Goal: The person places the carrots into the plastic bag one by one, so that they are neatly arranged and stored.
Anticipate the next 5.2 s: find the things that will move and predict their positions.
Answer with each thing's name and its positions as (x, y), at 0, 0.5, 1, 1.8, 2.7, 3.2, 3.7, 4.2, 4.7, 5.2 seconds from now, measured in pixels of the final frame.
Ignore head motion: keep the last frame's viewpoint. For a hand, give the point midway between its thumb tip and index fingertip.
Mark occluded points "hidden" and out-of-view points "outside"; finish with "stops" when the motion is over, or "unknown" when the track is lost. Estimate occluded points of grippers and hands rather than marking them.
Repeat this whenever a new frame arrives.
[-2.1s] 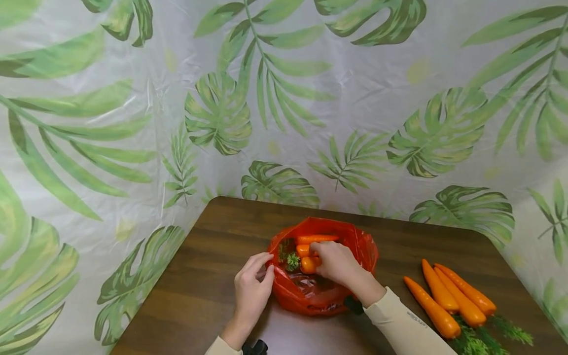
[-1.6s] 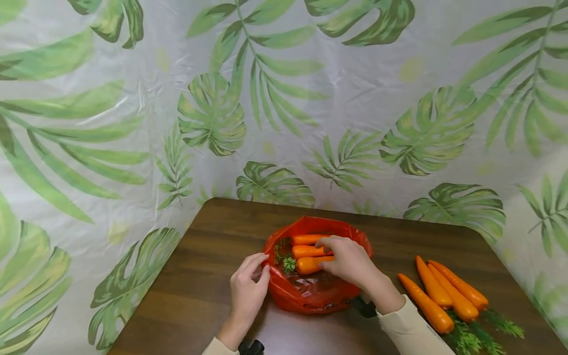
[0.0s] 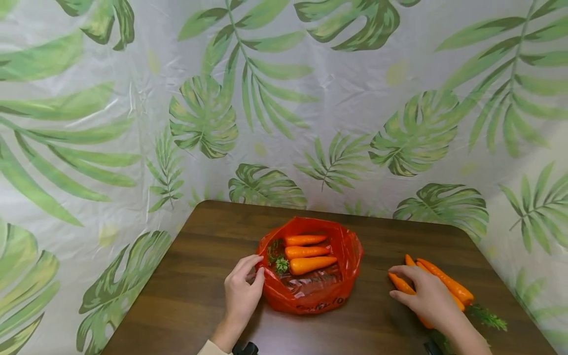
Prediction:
orange carrot with green top: (408, 294) (408, 294) (410, 304) (396, 316) (395, 315) (393, 316) (395, 311) (389, 301) (381, 285) (366, 270)
right hand: (389, 280) (406, 294) (404, 303) (397, 307) (384, 312) (382, 313) (383, 306) (377, 297) (370, 281) (358, 268)

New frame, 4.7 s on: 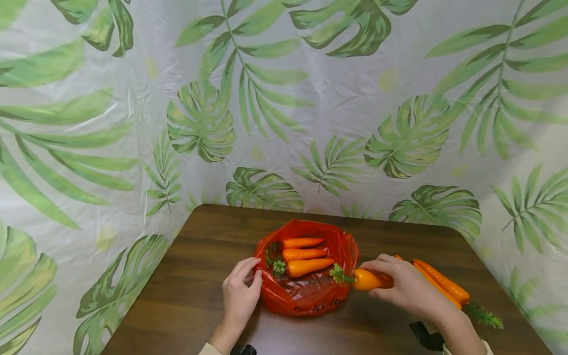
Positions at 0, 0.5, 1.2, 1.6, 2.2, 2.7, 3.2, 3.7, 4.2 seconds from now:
orange carrot with green top: (374, 280) (361, 267) (332, 258) (318, 261) (313, 266) (310, 271) (311, 276) stops
right hand: (366, 281) (355, 268) (328, 259) (314, 262) (307, 267) (306, 271) (306, 276) stops

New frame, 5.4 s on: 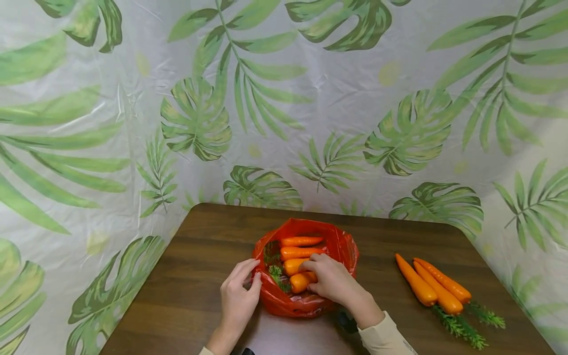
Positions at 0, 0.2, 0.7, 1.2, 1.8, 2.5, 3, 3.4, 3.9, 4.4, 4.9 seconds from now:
orange carrot with green top: (415, 281) (415, 281) (415, 281) (415, 281) (415, 281) (415, 281) (413, 278) (413, 279) (409, 285) (403, 295) (396, 297)
right hand: (307, 278) (308, 275) (314, 265) (331, 256) (367, 263) (396, 276) (405, 284) (406, 287) (408, 284) (404, 296) (392, 298)

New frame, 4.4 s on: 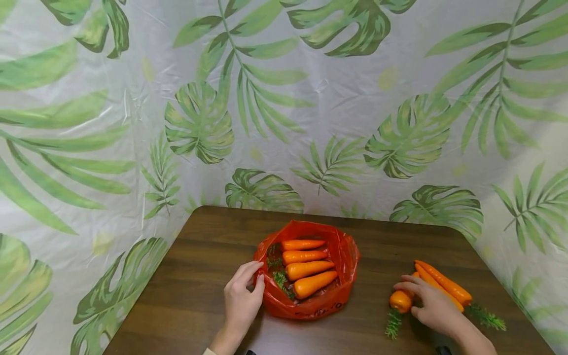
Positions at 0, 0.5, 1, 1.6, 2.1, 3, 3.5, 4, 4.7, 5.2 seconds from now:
orange carrot with green top: (404, 297) (397, 299) (389, 299) (388, 292) (385, 284) (385, 271) (374, 260) (354, 249) (323, 253) (321, 260)
right hand: (405, 298) (393, 300) (389, 300) (387, 292) (384, 284) (383, 271) (371, 259) (353, 250) (324, 254) (320, 259)

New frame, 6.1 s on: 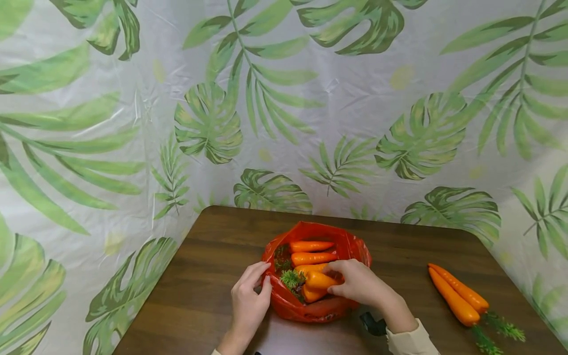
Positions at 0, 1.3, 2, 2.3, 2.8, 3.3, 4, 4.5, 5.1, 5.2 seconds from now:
orange carrot with green top: (326, 282) (324, 298) stops
right hand: (328, 280) (330, 296) (331, 297) (328, 287) (340, 276) (373, 273) (404, 275) (425, 274) (441, 282) (442, 283)

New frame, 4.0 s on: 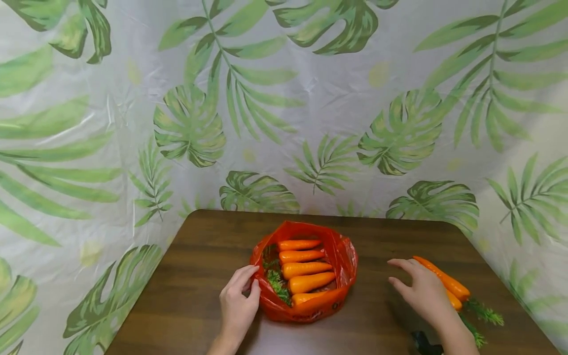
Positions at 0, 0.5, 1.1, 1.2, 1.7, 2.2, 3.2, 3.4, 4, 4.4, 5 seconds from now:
orange carrot with green top: (448, 297) (448, 297) (448, 297) (448, 297) (420, 288) (416, 289) (416, 289) (414, 288) (395, 282) (389, 279) (375, 276)
right hand: (389, 269) (408, 267) (424, 274) (425, 275) (426, 280) (420, 283) (419, 284) (419, 284) (406, 277) (399, 274) (385, 269)

